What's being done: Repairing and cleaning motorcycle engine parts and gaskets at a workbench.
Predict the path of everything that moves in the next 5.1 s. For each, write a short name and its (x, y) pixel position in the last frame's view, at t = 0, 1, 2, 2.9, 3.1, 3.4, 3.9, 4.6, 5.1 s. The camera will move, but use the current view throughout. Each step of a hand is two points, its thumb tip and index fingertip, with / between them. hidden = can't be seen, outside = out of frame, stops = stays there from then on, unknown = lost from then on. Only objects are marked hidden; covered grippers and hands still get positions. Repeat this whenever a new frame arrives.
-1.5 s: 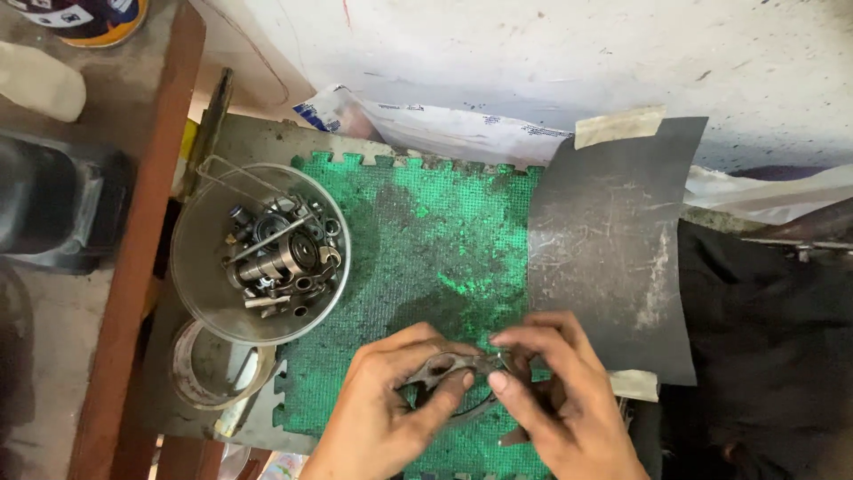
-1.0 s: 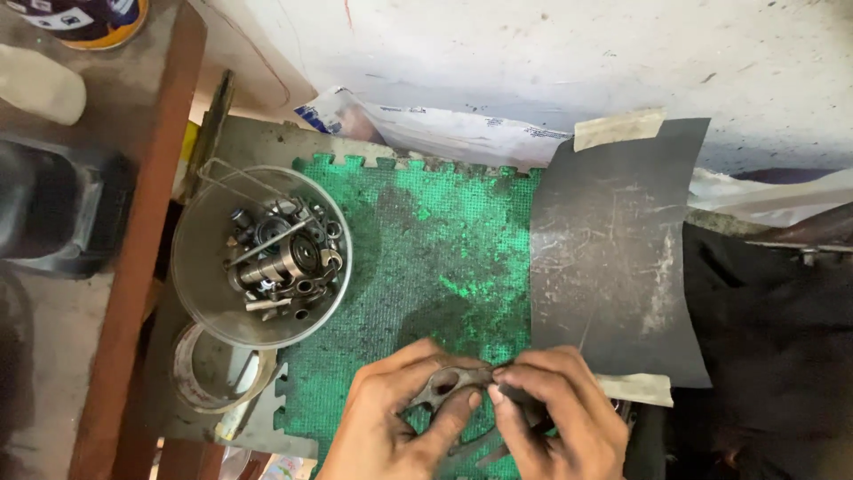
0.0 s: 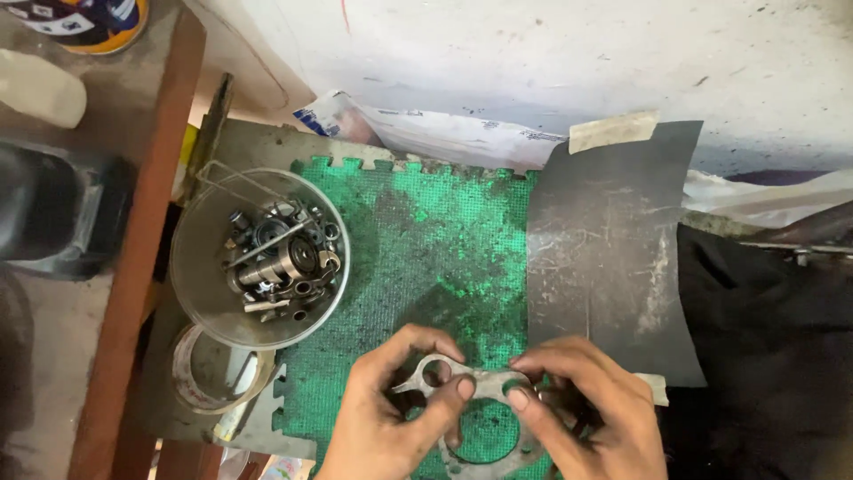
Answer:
layered metal gasket: (477, 413) (467, 408) (471, 400) (467, 376) (467, 378) (460, 371) (459, 362) stops
feeler gauge with fanned blades: (560, 407) (563, 414) (580, 416) (592, 400) (588, 405) (551, 401) (565, 420) (588, 437) (562, 410)
left hand: (467, 389)/(460, 364) (457, 386)/(432, 378) (413, 351)/(403, 348) (456, 392)/(448, 377) (438, 373)/(443, 353) (431, 365)/(445, 352) (438, 368)/(446, 357) (443, 372)/(449, 361) (441, 367)/(448, 353)
right hand: (519, 397)/(527, 368) (526, 413)/(513, 391) (539, 385)/(536, 361) (552, 405)/(546, 365) (556, 393)/(552, 377) (507, 394)/(516, 346) (515, 439)/(524, 422) (522, 457)/(525, 426) (525, 406)/(536, 393)

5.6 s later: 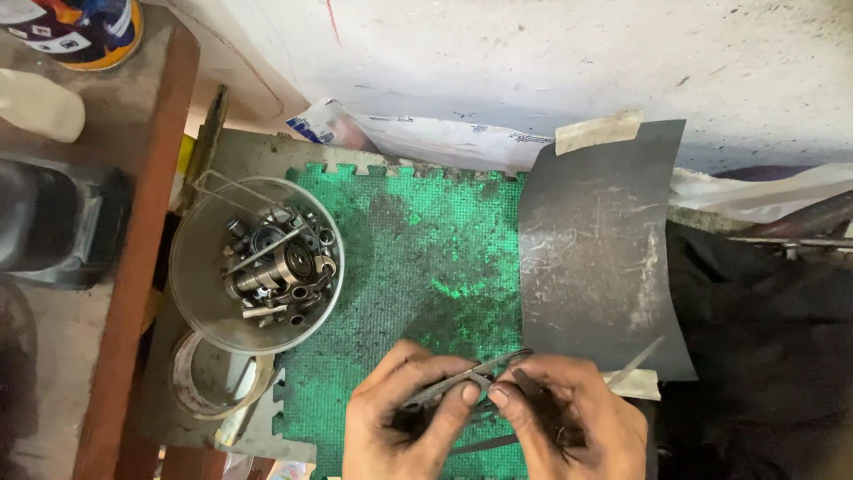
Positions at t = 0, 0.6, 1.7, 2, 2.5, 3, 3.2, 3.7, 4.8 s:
layered metal gasket: (461, 381) (476, 389) (498, 383) (495, 380) (486, 398) (476, 413) (428, 425) (414, 395) (468, 385)
feeler gauge with fanned blades: (560, 424) (554, 420) (558, 428) (570, 423) (568, 433) (565, 439) (611, 411) (546, 412) (535, 373)
left hand: (471, 391)/(470, 369) (482, 398)/(484, 373) (484, 417)/(495, 363) (478, 407)/(490, 360) (477, 414)/(478, 378) (480, 429)/(481, 404) (412, 413)/(409, 378) (385, 367)/(389, 339) (435, 415)/(441, 395)
right hand: (503, 388)/(523, 370) (500, 387)/(518, 380) (510, 390)/(529, 381) (518, 396)/(536, 381) (504, 401)/(517, 389) (507, 419)/(515, 400) (555, 410)/(559, 386) (521, 364)/(517, 343) (481, 391)/(492, 362)

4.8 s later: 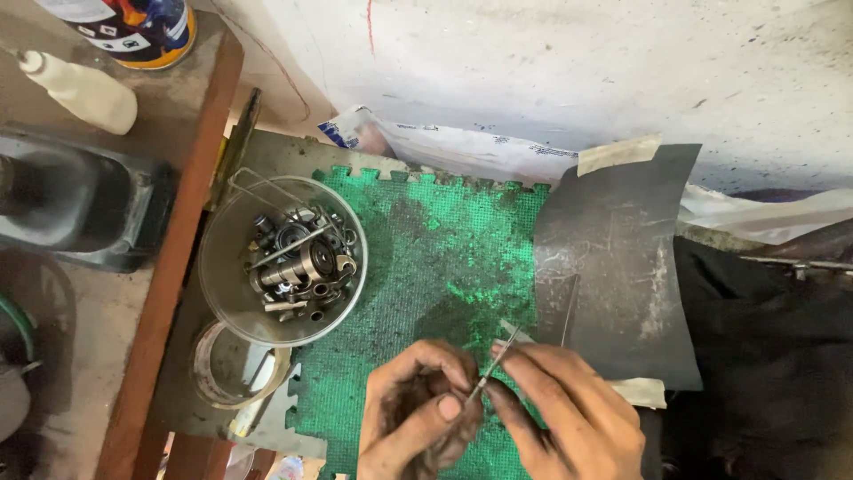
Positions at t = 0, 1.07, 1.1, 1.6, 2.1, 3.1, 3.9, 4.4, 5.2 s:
layered metal gasket: (485, 376) (478, 380) (474, 380) (481, 385) (465, 381) (475, 380) (484, 406) (481, 406) (486, 394)
single silver gasket sheet: hidden hidden hidden (503, 365) (520, 389) (513, 323) stops
left hand: (453, 404)/(458, 386) (475, 432)/(474, 380) (474, 431)/(472, 381) (494, 454)/(488, 409) (458, 428)/(449, 388) (443, 421)/(447, 372) (450, 429)/(460, 400) (460, 444)/(464, 410) (462, 430)/(466, 402)
right hand: (497, 383)/(509, 354) (489, 416)/(494, 377) (488, 417)/(492, 377) (501, 420)/(502, 386) (561, 391)/(552, 379) (520, 376)/(527, 352) (519, 391)/(506, 371) (519, 393)/(507, 376) (525, 387)/(513, 369)

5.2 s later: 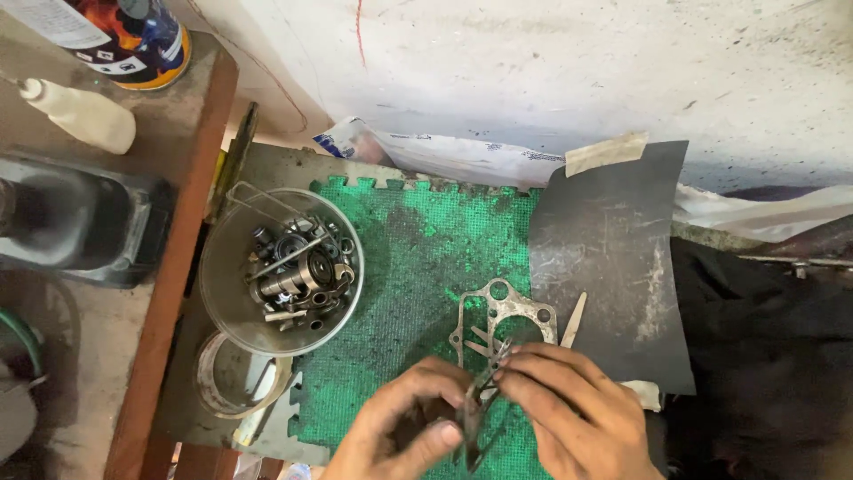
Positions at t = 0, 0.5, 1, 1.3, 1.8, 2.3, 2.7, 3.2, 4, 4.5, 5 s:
layered metal gasket: (480, 400) (463, 352) (473, 359) (448, 356) (441, 385) (464, 380) (426, 373) (417, 368) (422, 365) (413, 355) (451, 378)
feeler gauge with fanned blades: (556, 363) (556, 363) (556, 363) (556, 363) (556, 363) (556, 363) (556, 363) (541, 366) (562, 426) (553, 443) (558, 437)
left hand: (457, 436)/(461, 408) (487, 432)/(488, 414) (493, 436)/(492, 421) (500, 426)/(483, 388) (478, 410)/(383, 322) (498, 457)/(413, 323) (459, 434)/(391, 332) (449, 420)/(377, 325) (456, 416)/(388, 324) (453, 405)/(409, 333) (471, 420)/(450, 358)
right hand: (519, 392)/(506, 374) (507, 426)/(514, 403) (511, 431)/(516, 411) (525, 409)/(526, 391) (529, 403)/(520, 382) (527, 437)/(529, 423) (534, 419)/(533, 390) (533, 396)/(539, 343) (550, 424)/(553, 417) (537, 433)/(552, 429) (537, 409)/(550, 408)

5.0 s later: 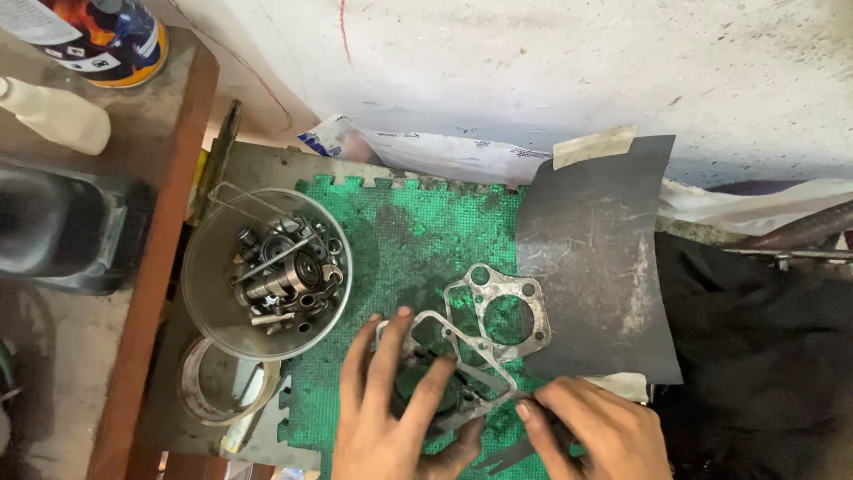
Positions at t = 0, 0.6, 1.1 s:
feeler gauge with fanned blades: (550, 429) (562, 427) (601, 427)
left hand: (464, 415)/(442, 353) (452, 443)/(452, 379) (464, 438)/(436, 362)
right hand: (529, 402)/(543, 400) (547, 420)/(558, 409) (576, 427)/(588, 395)

